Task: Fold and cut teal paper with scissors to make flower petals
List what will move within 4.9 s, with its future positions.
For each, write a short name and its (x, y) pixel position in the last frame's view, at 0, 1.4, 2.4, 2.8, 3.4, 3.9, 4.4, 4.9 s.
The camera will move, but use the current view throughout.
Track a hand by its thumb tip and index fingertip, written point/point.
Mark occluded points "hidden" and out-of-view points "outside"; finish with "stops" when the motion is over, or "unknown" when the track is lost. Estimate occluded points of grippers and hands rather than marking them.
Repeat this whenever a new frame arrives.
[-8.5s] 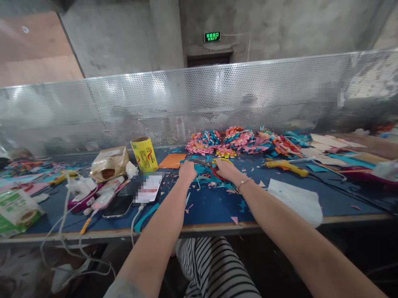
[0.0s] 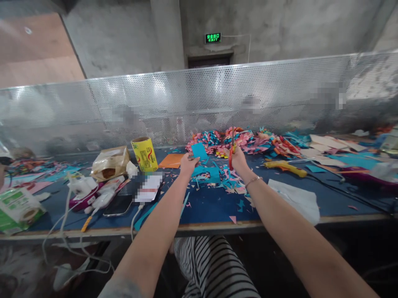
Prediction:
red-handled scissors: hidden (222, 160) (241, 164) stops
teal paper piece: (199, 152) (204, 155) (183, 156) stops
teal paper piece: (200, 171) (200, 171) (200, 171) (198, 169) (198, 162) (205, 161) stops
left hand: (200, 157)/(196, 156) (203, 155)/(203, 153) (191, 164)/(189, 163) (199, 173)/(195, 167) (195, 160)/(194, 159) (206, 160)/(199, 160) (203, 153)/(200, 157) (203, 157)/(202, 159)

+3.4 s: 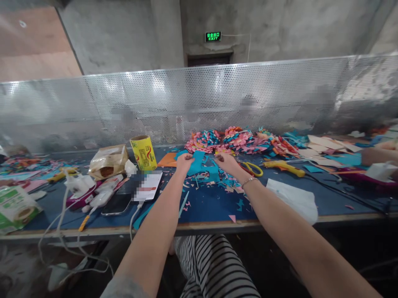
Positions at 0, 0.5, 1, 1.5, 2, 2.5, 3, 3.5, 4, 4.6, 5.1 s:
teal paper piece: (198, 161) (205, 160) (203, 160) (203, 162) (209, 163) (209, 162) (209, 162) (210, 161) (208, 162) stops
left hand: (195, 159)/(193, 158) (205, 159)/(199, 159) (203, 152)/(200, 156) (202, 156)/(201, 158) (208, 160)/(208, 161) (208, 159)/(208, 158) (208, 159)/(209, 157) (208, 160)/(211, 157) (208, 159)/(209, 157) (208, 160)/(209, 158) (205, 158)/(206, 156)
right hand: (216, 160)/(214, 158) (212, 159)/(207, 149) (207, 164)/(200, 154) (207, 160)/(203, 150) (209, 159)/(210, 158) (209, 157)/(211, 154) (212, 154)/(213, 154) (213, 152)/(215, 154) (212, 153)/(213, 156) (210, 156)/(213, 160) (207, 160)/(211, 163)

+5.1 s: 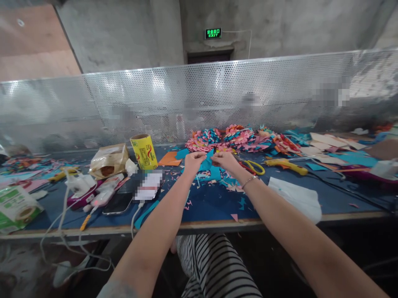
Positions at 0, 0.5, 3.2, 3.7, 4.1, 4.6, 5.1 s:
red-handled scissors: (244, 165) (244, 165) (220, 155) (216, 157) (217, 158) (219, 156) (223, 166)
teal paper piece: (208, 161) (207, 161) (211, 151) (207, 155) (206, 157) (209, 153) (193, 146)
left hand: (206, 156)/(207, 154) (206, 157)/(206, 155) (210, 153)/(205, 156) (209, 153)/(204, 156) (203, 149)/(201, 156) (211, 155)/(207, 160) (196, 147)/(194, 151)
right hand: (208, 159)/(213, 161) (208, 168)/(213, 166) (208, 157)/(216, 152) (206, 162)/(213, 156) (205, 163)/(213, 157) (207, 158)/(215, 155) (210, 163)/(218, 160)

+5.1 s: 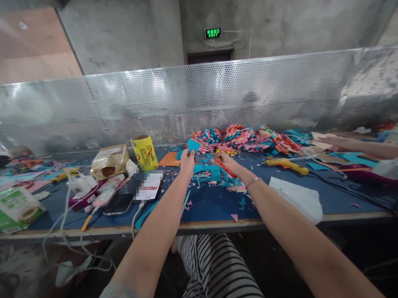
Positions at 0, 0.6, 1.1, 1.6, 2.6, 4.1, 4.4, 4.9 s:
red-handled scissors: (223, 166) (221, 165) (221, 165) (221, 165) (219, 164) (226, 158) (231, 160) (238, 162)
teal paper piece: (193, 147) (199, 146) (200, 146) (199, 146) (203, 148) (203, 155) stops
left hand: (196, 147)/(194, 151) (201, 148)/(199, 153) (202, 149)/(200, 153) (201, 149)/(200, 153) (203, 148)/(201, 154) (203, 155)/(201, 154) (204, 157)/(199, 156) (206, 160)/(200, 156)
right hand: (210, 163)/(218, 160) (208, 165)/(216, 164) (208, 166)/(218, 165) (209, 165)/(217, 165) (207, 163)/(217, 165) (217, 154)/(223, 154) (229, 157)/(235, 155) (238, 160)/(246, 156)

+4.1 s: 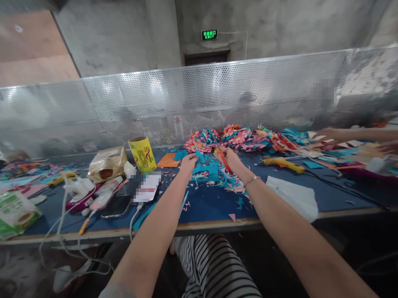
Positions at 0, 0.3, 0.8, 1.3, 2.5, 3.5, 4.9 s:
red-handled scissors: (223, 159) (229, 160) (236, 162) hidden hidden hidden hidden
teal paper piece: (200, 156) (202, 157) (201, 158) (208, 157) stops
left hand: (200, 156)/(198, 155) (201, 158)/(196, 157) (203, 161)/(198, 157) (207, 159)/(202, 159) (210, 163)/(208, 158) (202, 161)/(207, 157) (209, 160)/(206, 159)
right hand: (215, 155)/(220, 154) (227, 158)/(233, 155) (236, 160)/(244, 156) (218, 155)/(219, 157) (209, 162)/(210, 158) (213, 152)/(211, 153) (209, 159)/(210, 155)

